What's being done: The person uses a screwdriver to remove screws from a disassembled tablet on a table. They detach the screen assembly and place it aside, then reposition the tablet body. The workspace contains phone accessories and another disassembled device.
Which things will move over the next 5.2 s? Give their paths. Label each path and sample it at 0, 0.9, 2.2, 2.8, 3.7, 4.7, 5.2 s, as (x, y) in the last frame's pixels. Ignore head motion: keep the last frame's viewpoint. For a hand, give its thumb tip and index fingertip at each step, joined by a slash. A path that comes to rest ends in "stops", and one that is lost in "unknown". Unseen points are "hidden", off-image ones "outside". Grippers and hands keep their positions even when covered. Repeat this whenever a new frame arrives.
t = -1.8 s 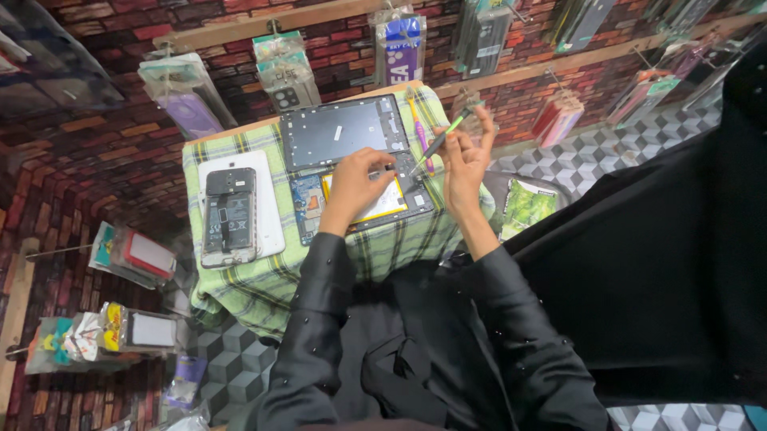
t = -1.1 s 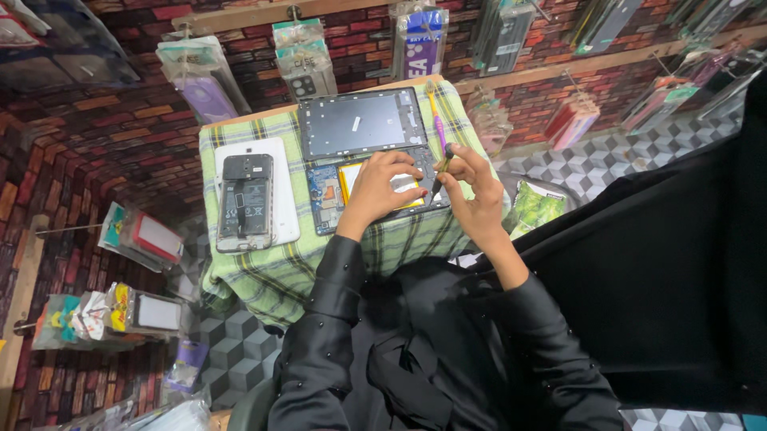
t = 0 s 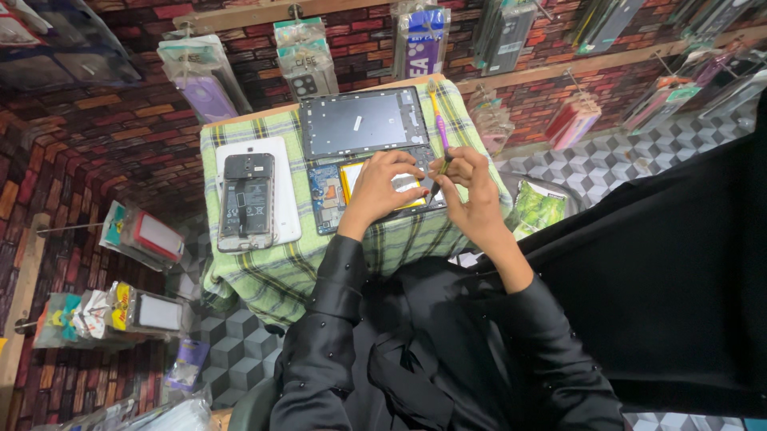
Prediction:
green and black screwdriver: (439, 180) (470, 165) (467, 166) (465, 166) (453, 183) (468, 175) (472, 174)
right hand: (442, 177)/(455, 151) (471, 166)/(499, 143) (471, 163)/(504, 144) (472, 163)/(505, 144) (454, 179)/(478, 155) (473, 167)/(501, 148) (478, 170)/(504, 149)

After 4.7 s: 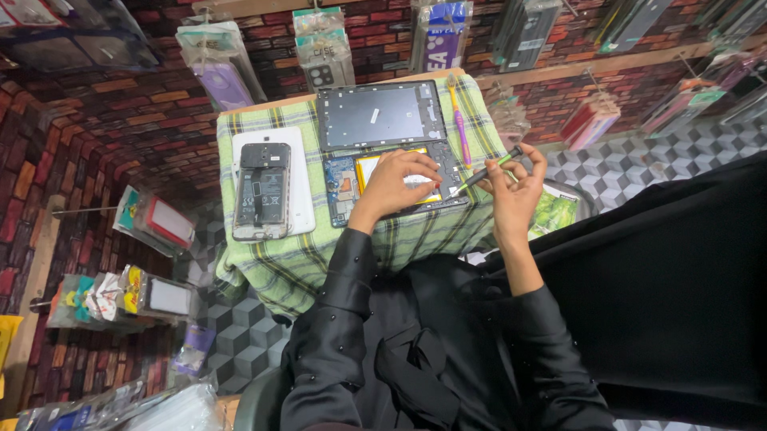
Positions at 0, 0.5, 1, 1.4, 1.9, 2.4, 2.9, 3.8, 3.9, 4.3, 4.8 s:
green and black screwdriver: (485, 171) (489, 171) (490, 172) (490, 171) (489, 172) (489, 172) (472, 178) (457, 174) (455, 182) (464, 179) (459, 170)
right hand: (491, 163)/(520, 145) (496, 167)/(524, 146) (495, 168)/(524, 147) (494, 169)/(525, 146) (493, 170)/(525, 148) (492, 171)/(526, 148) (474, 175)/(501, 150) (457, 178)/(478, 152) (453, 178)/(475, 154) (450, 176)/(485, 152) (456, 183)/(474, 159)

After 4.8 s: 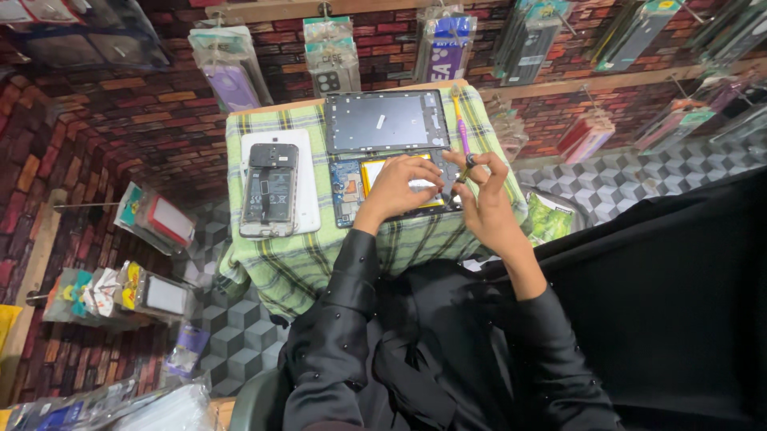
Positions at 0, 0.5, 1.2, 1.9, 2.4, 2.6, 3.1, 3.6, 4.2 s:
green and black screwdriver: (463, 175) (463, 179) (451, 105) (431, 108) (455, 114) (484, 131) (499, 162) stops
left hand: (435, 193)/(438, 188) (430, 179)/(437, 164) (364, 155)/(341, 121) (369, 153)/(351, 121) (388, 151)/(389, 133) (405, 158)/(406, 142) (441, 184)/(438, 170) (444, 191)/(438, 177) (444, 191)/(438, 178)
right hand: (459, 188)/(478, 165) (457, 190)/(482, 161) (429, 126)/(473, 85) (419, 116)/(456, 90) (442, 118)/(481, 95) (478, 139)/(516, 109) (495, 173)/(526, 129) (489, 177)/(520, 131) (489, 177)/(522, 132)

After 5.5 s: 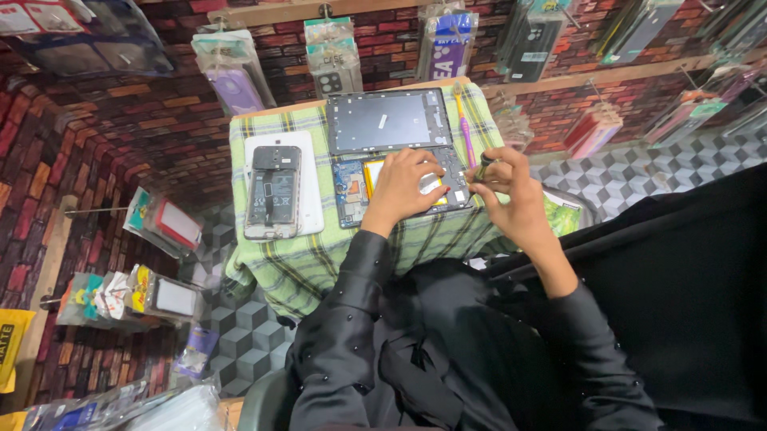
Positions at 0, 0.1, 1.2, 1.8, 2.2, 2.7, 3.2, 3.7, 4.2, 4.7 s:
green and black screwdriver: (481, 171) (488, 177) (484, 171) (480, 170) (483, 174) (453, 91) (403, 112) (430, 128) (441, 175) (460, 129)
dark tablet screen panel: (388, 121) (388, 121) (388, 121) (388, 121) (388, 121) (388, 121) (382, 115) (386, 159) (390, 186) (397, 183)
left hand: (446, 191)/(440, 178) (446, 191)/(440, 179) (445, 191)/(439, 178) (440, 184)/(435, 177) (426, 198)/(427, 190) (408, 266)/(413, 244) (394, 283)/(398, 259) (375, 269)/(377, 250) (354, 250)/(354, 237) (351, 233)/(346, 220)
right hand: (470, 185)/(496, 151) (469, 184)/(502, 154) (469, 181)/(494, 150) (472, 183)/(497, 159) (469, 185)/(495, 159) (446, 123)/(433, 97) (414, 140)/(406, 129) (445, 158)/(437, 151) (452, 184)/(428, 172) (450, 141)/(478, 92)

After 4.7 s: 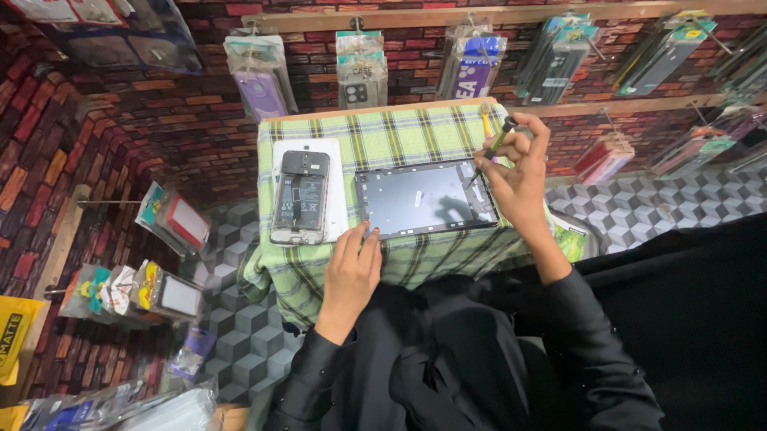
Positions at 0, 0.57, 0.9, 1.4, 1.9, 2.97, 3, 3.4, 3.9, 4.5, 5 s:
green and black screwdriver: (493, 150) (513, 185) (494, 187) (499, 181) (507, 185) (511, 191) (510, 192) (523, 229) (505, 216) (503, 111) (485, 125)
dark tablet screen panel: (424, 198) (422, 198) (423, 196) (423, 189) (423, 188) (427, 191) (426, 192) (446, 226) (420, 205) (396, 114) (397, 119)
left hand: (377, 244)/(374, 230) (370, 247)/(373, 241) (367, 245)/(371, 241) (367, 246)/(370, 238) (364, 246)/(368, 237) (365, 244)/(367, 238) (364, 243)/(367, 238) (383, 265)/(392, 255) (368, 251)/(373, 239) (372, 152)/(375, 138) (376, 153)/(378, 141)
right hand: (481, 161)/(515, 116) (496, 181)/(511, 152) (488, 193)/(495, 186) (492, 184)/(499, 175) (498, 188)/(505, 177) (501, 195)/(509, 184) (500, 197)/(507, 185) (520, 237)/(519, 227) (492, 229)/(494, 213) (485, 133)/(542, 87) (469, 136)/(507, 108)

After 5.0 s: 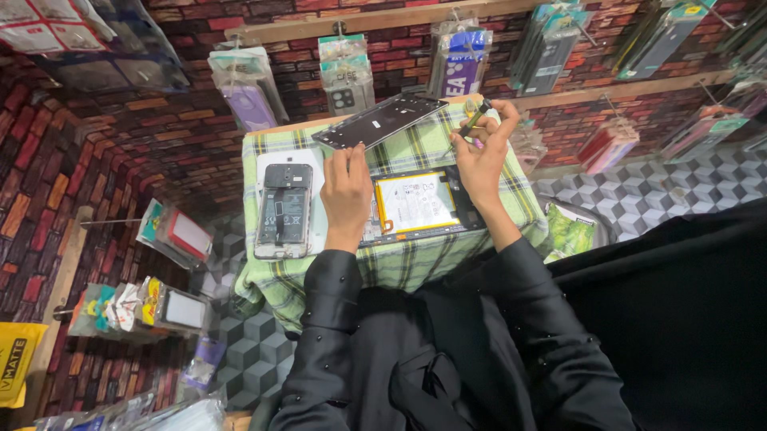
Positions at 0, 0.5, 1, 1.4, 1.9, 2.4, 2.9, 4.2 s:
green and black screwdriver: (471, 123) (468, 125) (509, 141) (499, 154) (481, 163) stops
left hand: (361, 157)/(361, 145) (366, 159)/(366, 151) (396, 180)/(395, 175) (396, 182)/(394, 180) stops
right hand: (455, 135)/(492, 104) (449, 136)/(489, 105) (488, 149)/(545, 117) (480, 162)/(531, 125) (467, 172)/(509, 127) (469, 171)/(510, 129) (471, 173)/(509, 130) (463, 177)/(497, 135)

